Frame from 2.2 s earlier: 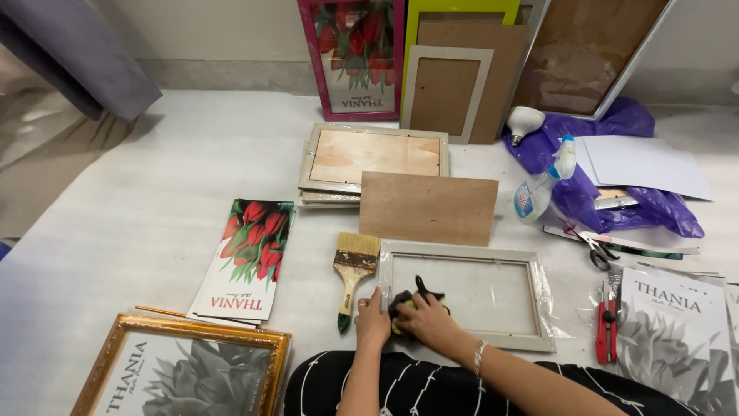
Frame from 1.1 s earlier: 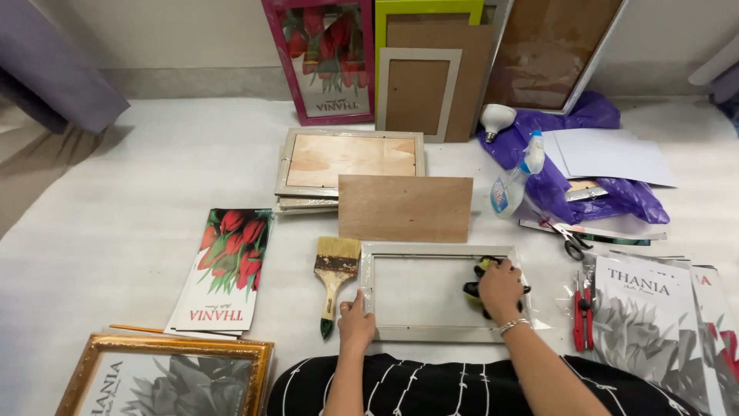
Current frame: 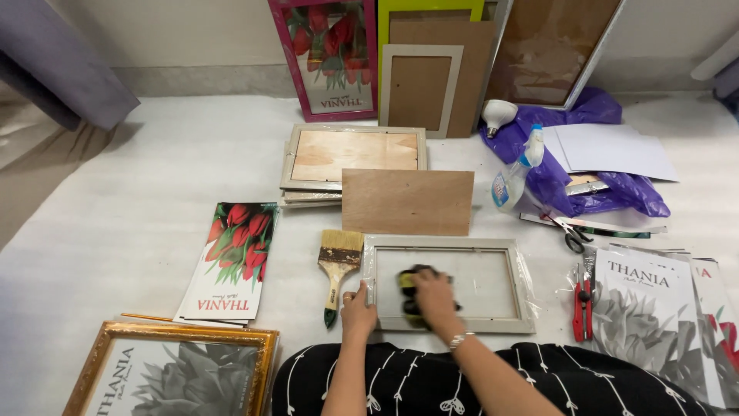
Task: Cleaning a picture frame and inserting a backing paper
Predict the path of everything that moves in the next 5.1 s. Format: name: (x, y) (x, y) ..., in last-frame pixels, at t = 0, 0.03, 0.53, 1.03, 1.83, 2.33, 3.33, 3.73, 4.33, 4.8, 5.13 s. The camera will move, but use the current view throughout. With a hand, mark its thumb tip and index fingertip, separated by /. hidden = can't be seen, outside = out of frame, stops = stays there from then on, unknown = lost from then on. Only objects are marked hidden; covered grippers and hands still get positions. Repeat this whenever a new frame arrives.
black and yellow cleaning cloth: (420, 294) (409, 295) (511, 303) (400, 302) (405, 297) (498, 301) (458, 299) (415, 299) (511, 300) (505, 301) (496, 275)
left hand: (370, 307)/(364, 284) (370, 307)/(364, 284) (369, 308)/(364, 286) (366, 307)/(366, 285) (367, 307)/(366, 286) (367, 307)/(366, 285) (367, 305)/(366, 285) (368, 287)/(367, 285) (371, 300)/(365, 285) stops
right hand: (423, 288)/(413, 280) (413, 290)/(402, 283) (510, 291)/(495, 293) (390, 298)/(389, 303) (392, 300)/(392, 304) (483, 303)/(481, 308) (437, 305)/(441, 308) (397, 303)/(401, 305) (494, 304)/(498, 310) (494, 299)/(486, 302) (492, 268)/(483, 260)

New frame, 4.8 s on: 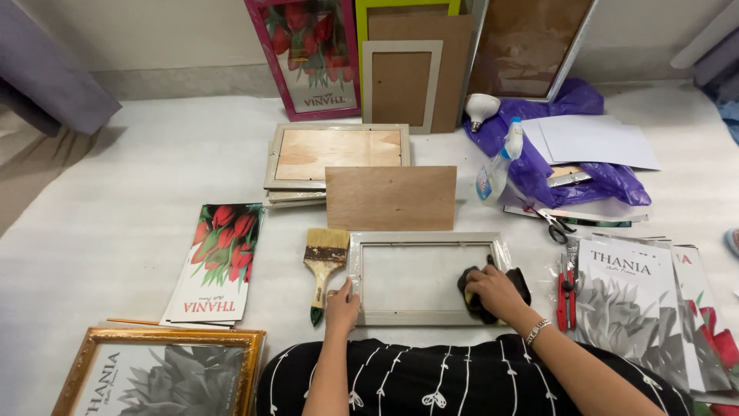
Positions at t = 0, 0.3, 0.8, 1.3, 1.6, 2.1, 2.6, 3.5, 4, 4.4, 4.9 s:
black and yellow cleaning cloth: (490, 291) (481, 266) (460, 262) (421, 273) (402, 286) (388, 266) (386, 256) (385, 257) (401, 315) (330, 287) (284, 300)
left hand: (357, 296)/(349, 281) (355, 296)/(350, 281) (355, 297)/(350, 278) (354, 297)/(349, 278) (354, 295)/(349, 277) (354, 294)/(350, 276) (353, 293)/(350, 275) (352, 294)/(350, 277) (348, 279)/(350, 278) (306, 281)/(292, 274) (329, 282)/(323, 271)
right hand: (479, 290)/(471, 293) (476, 259)/(467, 251) (464, 265)/(446, 251) (428, 271)/(409, 264) (404, 279)/(386, 274) (388, 263)/(373, 254) (380, 256)/(369, 252) (373, 258)/(366, 250) (389, 302)/(380, 302) (330, 280)/(332, 264) (462, 283)/(458, 277)

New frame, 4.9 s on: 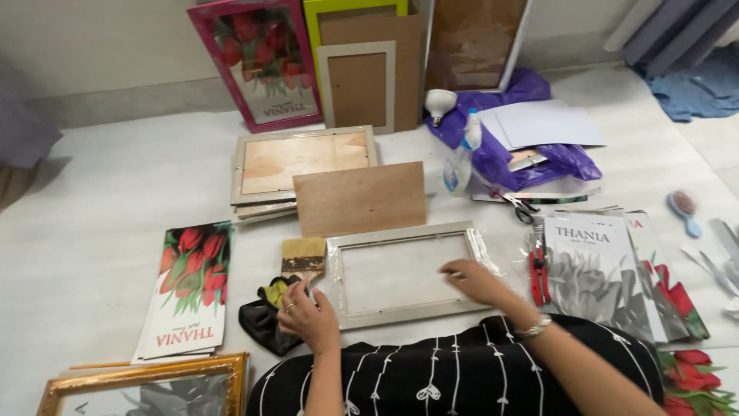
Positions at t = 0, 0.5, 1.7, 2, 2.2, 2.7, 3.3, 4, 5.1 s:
gray tulip print sheet with white back: (592, 269) (605, 275) (462, 250) (407, 340) (406, 305) (414, 294) (410, 282) (407, 275) (409, 274)
left hand: (317, 293)/(309, 283) (325, 292)/(323, 288) (337, 294)/(333, 286) (331, 284)/(365, 288) (339, 296)/(370, 293) (354, 292)/(351, 289) (348, 306)/(338, 281) (352, 310)/(358, 287) (350, 309)/(349, 287)
right hand: (449, 278)/(443, 272) (567, 260)/(575, 257) (485, 262)/(475, 249) (427, 287)/(416, 283) (428, 270)/(421, 265) (477, 284)/(478, 279) (461, 285)/(476, 273) (459, 280)/(459, 264) (526, 275)/(541, 279)

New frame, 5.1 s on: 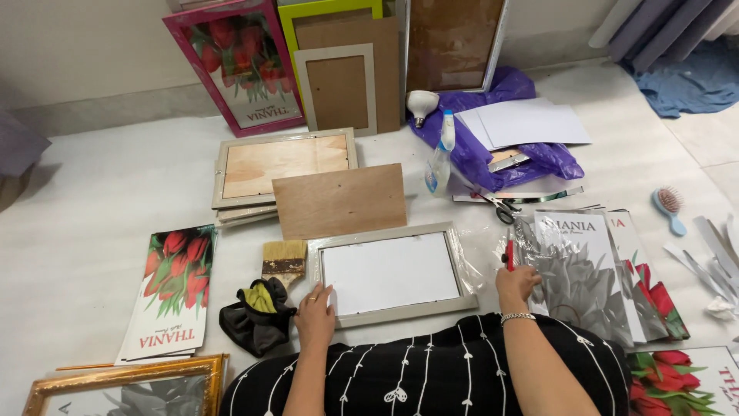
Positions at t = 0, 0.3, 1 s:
right hand: (506, 271)/(521, 274) (526, 262)/(523, 261) (512, 267)/(521, 252)

